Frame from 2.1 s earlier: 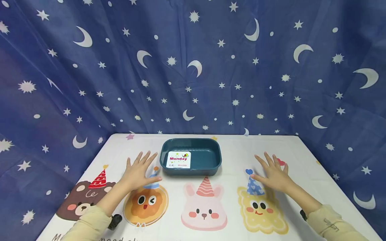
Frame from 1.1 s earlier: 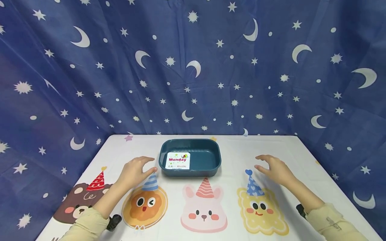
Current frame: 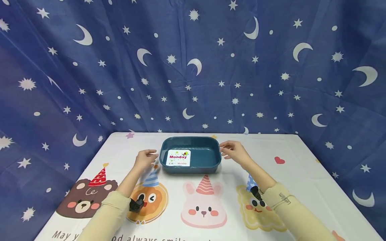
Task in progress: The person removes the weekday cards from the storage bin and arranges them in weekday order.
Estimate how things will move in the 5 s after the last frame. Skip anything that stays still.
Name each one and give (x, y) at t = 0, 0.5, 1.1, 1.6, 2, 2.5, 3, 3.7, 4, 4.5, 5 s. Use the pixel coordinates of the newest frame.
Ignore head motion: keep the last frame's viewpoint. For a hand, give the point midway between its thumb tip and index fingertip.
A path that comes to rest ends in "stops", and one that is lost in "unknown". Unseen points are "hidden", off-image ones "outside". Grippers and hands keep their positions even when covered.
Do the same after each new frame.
right hand: (220, 148) (203, 148) (199, 148) unknown

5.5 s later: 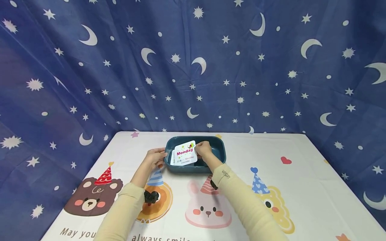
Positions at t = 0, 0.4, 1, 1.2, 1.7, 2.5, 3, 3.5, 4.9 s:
Monday word card: (185, 153) (190, 152) (198, 150) (201, 150) (211, 153) (236, 158) (245, 158) (244, 154) (235, 150)
right hand: (195, 149) (197, 146) (206, 145) (211, 146) (221, 150) (246, 156) (255, 159) (253, 154) (242, 152)

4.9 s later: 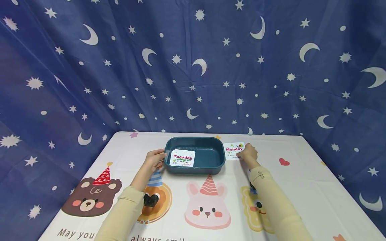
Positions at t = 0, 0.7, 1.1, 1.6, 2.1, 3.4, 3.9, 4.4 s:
right hand: (240, 153) (243, 153) (245, 151) (243, 149) (234, 147) (199, 150) (196, 155) (194, 156)

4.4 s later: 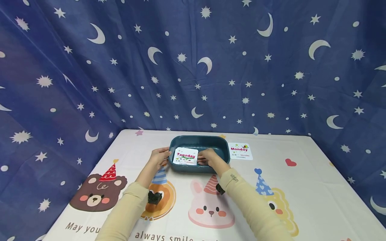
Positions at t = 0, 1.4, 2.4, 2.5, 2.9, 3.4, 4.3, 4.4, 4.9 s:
Tuesday word card: (185, 157) (186, 153) (197, 149) (200, 148) (212, 148) (221, 151) (254, 162) (258, 163) (269, 163)
right hand: (198, 155) (194, 152) (206, 147) (208, 146) (221, 147) (232, 151) (265, 168) (268, 169) (280, 168)

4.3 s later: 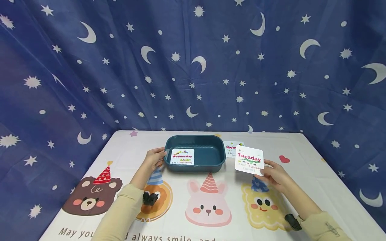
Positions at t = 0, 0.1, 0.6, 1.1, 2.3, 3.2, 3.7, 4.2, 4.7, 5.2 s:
Tuesday word card: (249, 160) (253, 161) (263, 160) (265, 154) (260, 151) stops
right hand: (260, 166) (263, 166) (274, 165) (276, 157) (269, 153) (269, 152) (273, 151) unknown

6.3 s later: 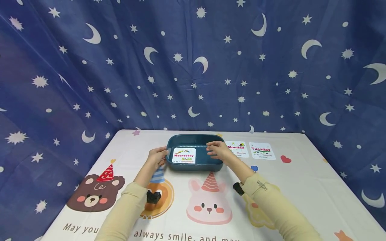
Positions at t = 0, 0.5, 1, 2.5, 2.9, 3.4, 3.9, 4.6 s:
right hand: (207, 145) (200, 150) (198, 152) (193, 153) (190, 149) (190, 152) (193, 153) (193, 150)

